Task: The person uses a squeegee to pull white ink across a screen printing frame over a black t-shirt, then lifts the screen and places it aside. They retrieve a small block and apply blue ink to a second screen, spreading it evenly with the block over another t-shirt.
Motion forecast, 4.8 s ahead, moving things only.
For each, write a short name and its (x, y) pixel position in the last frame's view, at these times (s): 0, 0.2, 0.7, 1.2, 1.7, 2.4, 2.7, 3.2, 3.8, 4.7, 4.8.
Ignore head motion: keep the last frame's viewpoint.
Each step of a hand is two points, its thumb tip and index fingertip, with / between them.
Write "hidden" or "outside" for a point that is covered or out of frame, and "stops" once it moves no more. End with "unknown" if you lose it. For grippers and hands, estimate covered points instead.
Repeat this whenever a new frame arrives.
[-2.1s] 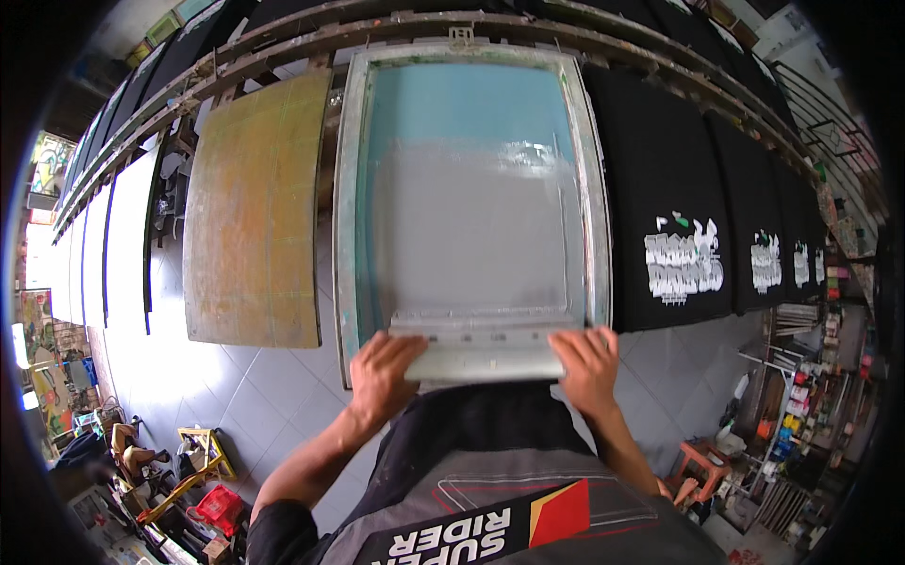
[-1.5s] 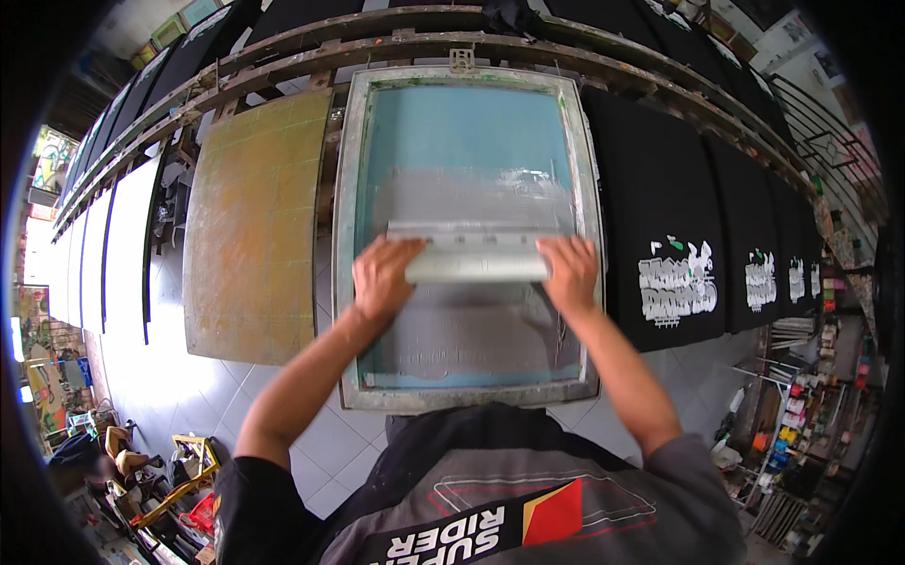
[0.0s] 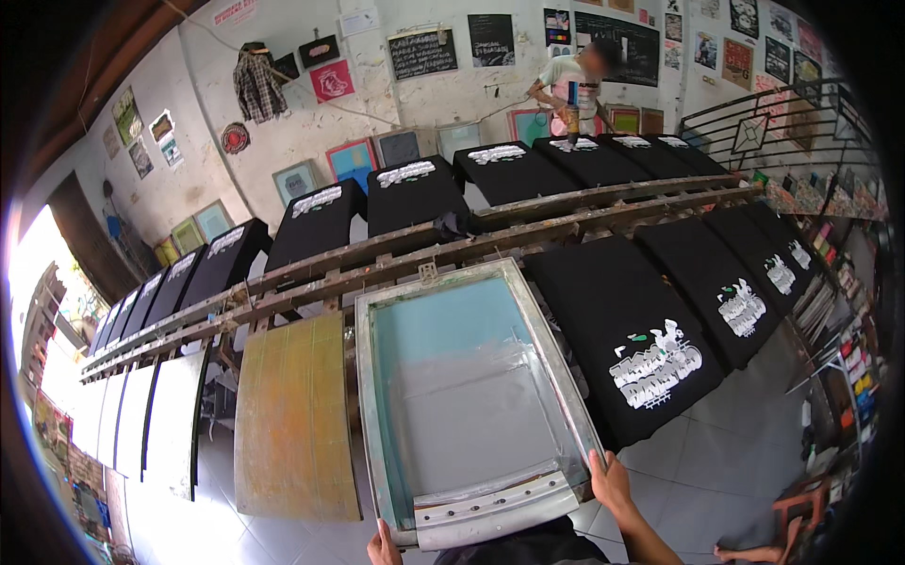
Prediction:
screen printing frame with blue mesh: (464, 391) (462, 385) (504, 388) (638, 369) (637, 336) (620, 332) (626, 331) stops
aluminium squeegee: (495, 511) (494, 506) (534, 516) (671, 471) (684, 421) (682, 420) (687, 415) (688, 399) (686, 396) (686, 393) (691, 400)
left hand: (382, 522)/(398, 542) (374, 496)/(381, 518) (390, 486)/(405, 512) (563, 470)/(566, 494) (600, 423)/(601, 444) (605, 418)/(588, 429) (603, 419)/(583, 424) (682, 416)/(667, 397) (654, 423)/(655, 404) (654, 427)/(659, 399) (660, 430)/(666, 401)
right hand: (589, 455)/(604, 455) (589, 436)/(606, 437) (623, 416)/(622, 420) (728, 373)/(723, 385) (721, 328)/(719, 346) (720, 333)/(717, 347) (716, 370)/(717, 341) (720, 386)/(707, 371) (717, 373)/(710, 367) (712, 368)/(707, 364) (716, 376)/(713, 372)

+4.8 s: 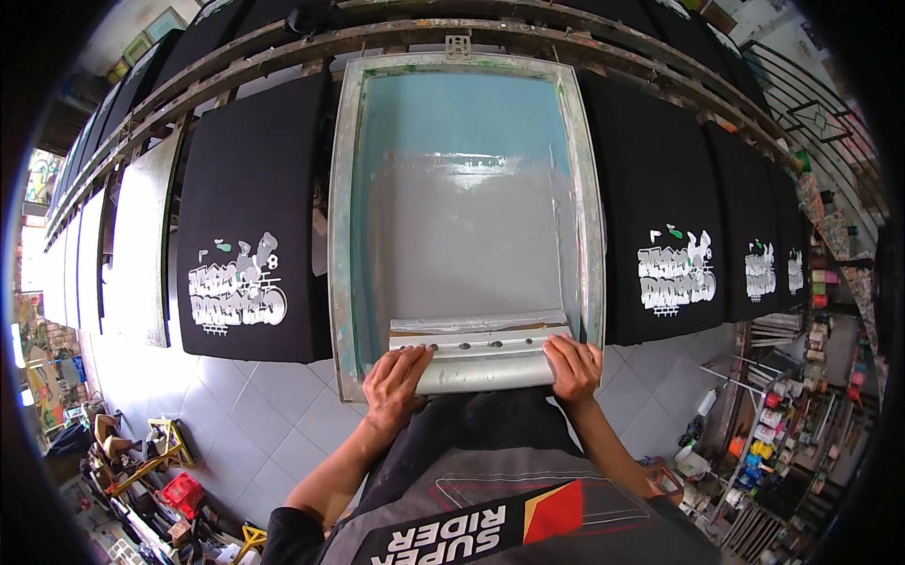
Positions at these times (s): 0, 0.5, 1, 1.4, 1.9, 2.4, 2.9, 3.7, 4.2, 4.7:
screen printing frame with blue mesh: (465, 216) (465, 216) (465, 216) (465, 216) (465, 216) (465, 216) (465, 216) (467, 212) (475, 212) (634, 244)
aluminium squeegee: (482, 363) (477, 351) (476, 173) (474, 326) (479, 384) (476, 210) (478, 371) (474, 364) (482, 377) (631, 386)
left hand: (416, 375)/(431, 347) (410, 363)/(424, 336) (411, 185)/(407, 166) (402, 341)/(416, 314) (411, 402)/(425, 372) (410, 228)/(417, 196) (407, 388)/(424, 360) (341, 344)/(345, 375) (339, 326)/(347, 353) (540, 349)/(530, 354)
right hand: (552, 350)/(549, 342) (546, 343)/(541, 334) (555, 183)/(545, 172) (549, 319)/(543, 311) (549, 375)/(544, 367) (548, 213)/(542, 197) (551, 366)/(538, 352) (593, 328)/(600, 323) (612, 298)/(606, 294) (714, 321)/(704, 325)

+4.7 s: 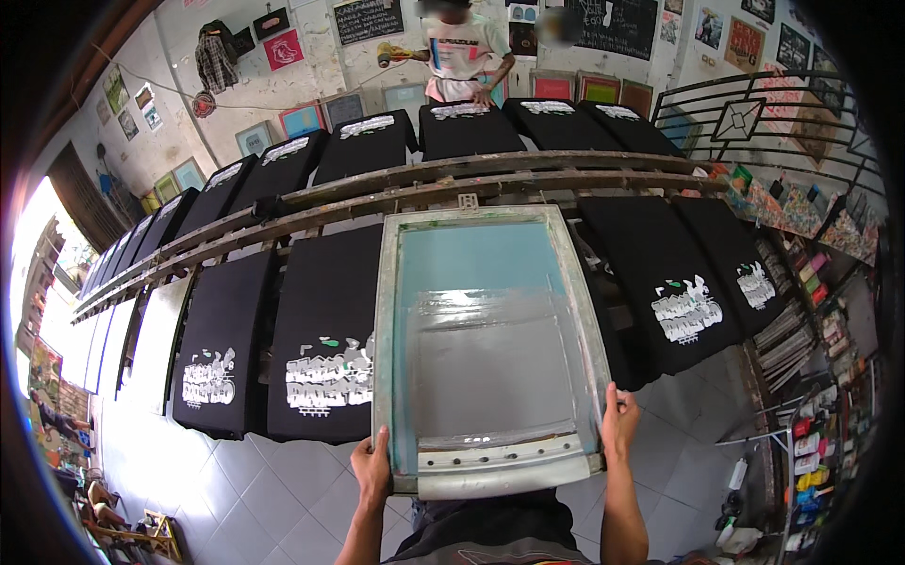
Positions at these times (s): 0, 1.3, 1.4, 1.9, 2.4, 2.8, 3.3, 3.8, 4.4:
screen printing frame with blue mesh: (485, 339) (525, 310) stops
aluminium squeegee: (502, 469) (556, 423) (556, 421) (553, 419) (561, 394) (563, 384) (529, 294) (565, 400) (549, 353)
left hand: (383, 428)/(389, 439) (452, 401)/(449, 411) (451, 402)/(447, 408) (499, 415)/(480, 404) (512, 416)/(516, 394) (506, 409)/(513, 387) (483, 309)/(487, 291) (511, 421)/(522, 394) (500, 364)/(510, 345)
right hand: (611, 385)/(609, 395) (633, 349)/(636, 348) (632, 350)/(643, 339) (609, 422)/(596, 400) (618, 381)/(608, 367) (614, 370)/(603, 359) (578, 282)/(569, 279) (615, 384)/(608, 378) (595, 341)/(590, 334)

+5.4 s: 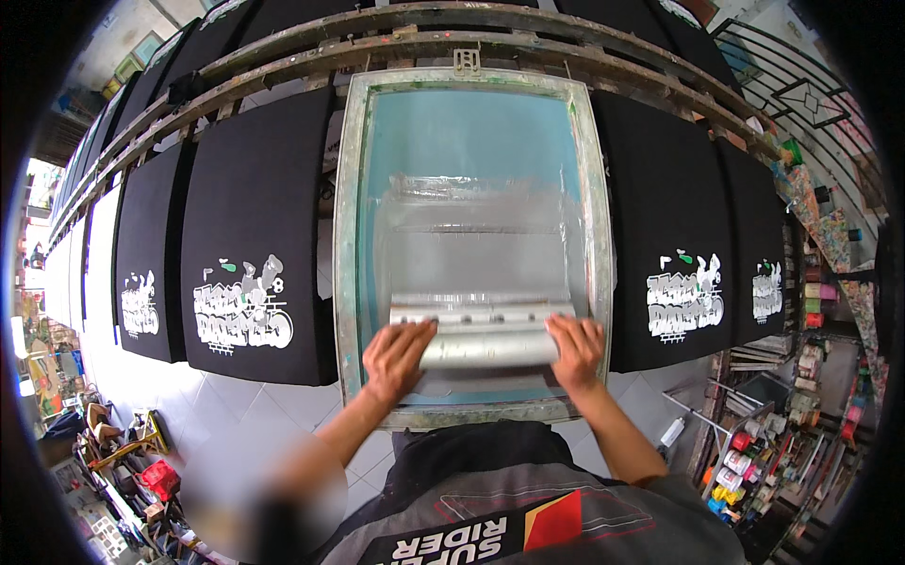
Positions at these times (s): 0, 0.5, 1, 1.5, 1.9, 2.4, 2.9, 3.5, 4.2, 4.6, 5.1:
screen printing frame with blue mesh: (472, 240) (472, 240) (472, 240) (470, 237) (469, 239) (596, 269) (649, 282) (651, 240) (648, 235) (653, 241) (661, 244)
aluminium squeegee: (485, 339) (483, 288) (479, 403) (486, 387) (486, 392) (592, 423) (655, 417) (671, 377) (675, 368) (682, 368) (692, 353)
left hand: (418, 349)/(433, 325) (412, 302)/(407, 272) (439, 436)/(438, 397) (353, 374)/(360, 384) (344, 346)/(355, 362) (498, 393)/(479, 387) (593, 398)/(570, 396) (603, 349)/(584, 355) (606, 338)/(589, 342) (611, 357)/(594, 348) (664, 370)/(672, 343)
right hand: (558, 332)/(551, 320) (567, 310)/(561, 294) (551, 421)/(544, 394) (609, 348)/(606, 344) (631, 313)/(611, 313) (707, 364)/(688, 369) (738, 356)/(724, 368) (745, 315)/(731, 325) (735, 310)/(730, 313) (710, 378)/(719, 352) (721, 355)/(723, 335)

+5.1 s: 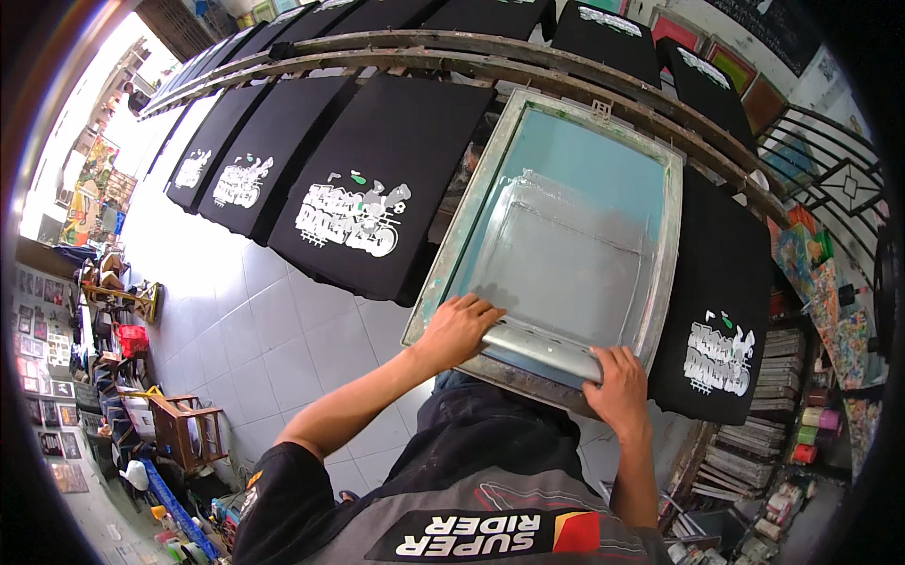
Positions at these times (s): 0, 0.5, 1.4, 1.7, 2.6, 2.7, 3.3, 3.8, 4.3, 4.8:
aluminium squeegee: (537, 347) (544, 345) (542, 366) (542, 360) (587, 237) (576, 255) (535, 373) (567, 273) (545, 332) (529, 373)
left hand: (489, 345)/(502, 314) (479, 335)/(497, 315) (479, 335)/(501, 322) (475, 342)/(499, 326) (535, 224)/(543, 208) (518, 245)/(531, 228) (469, 359)/(495, 336) (509, 257)/(530, 242) (479, 315)/(502, 298) (485, 381)/(492, 333)
right hand: (592, 382)/(597, 351) (610, 368)/(606, 351) (604, 375)/(601, 363) (603, 383)/(599, 371) (641, 264)/(636, 252) (631, 286)/(628, 270) (599, 394)/(597, 382) (624, 294)/(621, 281) (614, 358)/(602, 337) (572, 418)/(581, 373)

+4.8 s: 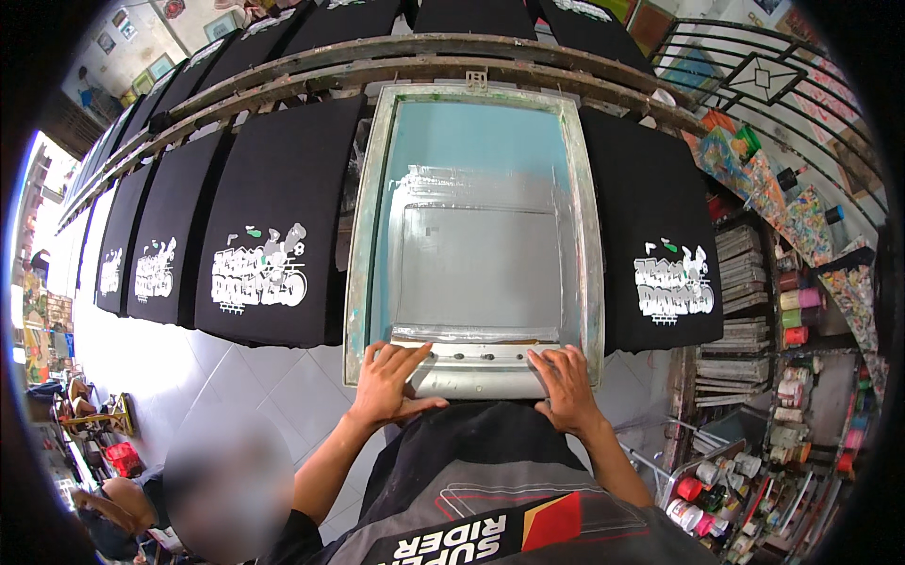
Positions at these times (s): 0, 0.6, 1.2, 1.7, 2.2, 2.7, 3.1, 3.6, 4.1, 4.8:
screen printing frame with blue mesh: (475, 230) (476, 236) (558, 250) (655, 252) stops
aluminium squeegee: (478, 371) (477, 373) (567, 403) (672, 367) (678, 360) (676, 355) (671, 354) (687, 334) (690, 292) (689, 332)
left hand: (438, 394)/(425, 346) (338, 319)/(344, 358) (446, 338)/(441, 356) (602, 326)/(585, 336) (612, 314)/(592, 326) (602, 313)/(584, 312) (645, 334)/(629, 323) (657, 348)/(655, 325) (649, 301)/(657, 280) (648, 332)/(660, 317)
right hand: (540, 398)/(532, 353) (605, 325)/(604, 325) (680, 336)/(665, 340) (741, 312)/(728, 323) (741, 305)/(729, 313) (722, 322)/(736, 304) (705, 372)/(705, 346) (717, 339)/(718, 320) (719, 296)/(720, 282) (719, 322)/(713, 315)

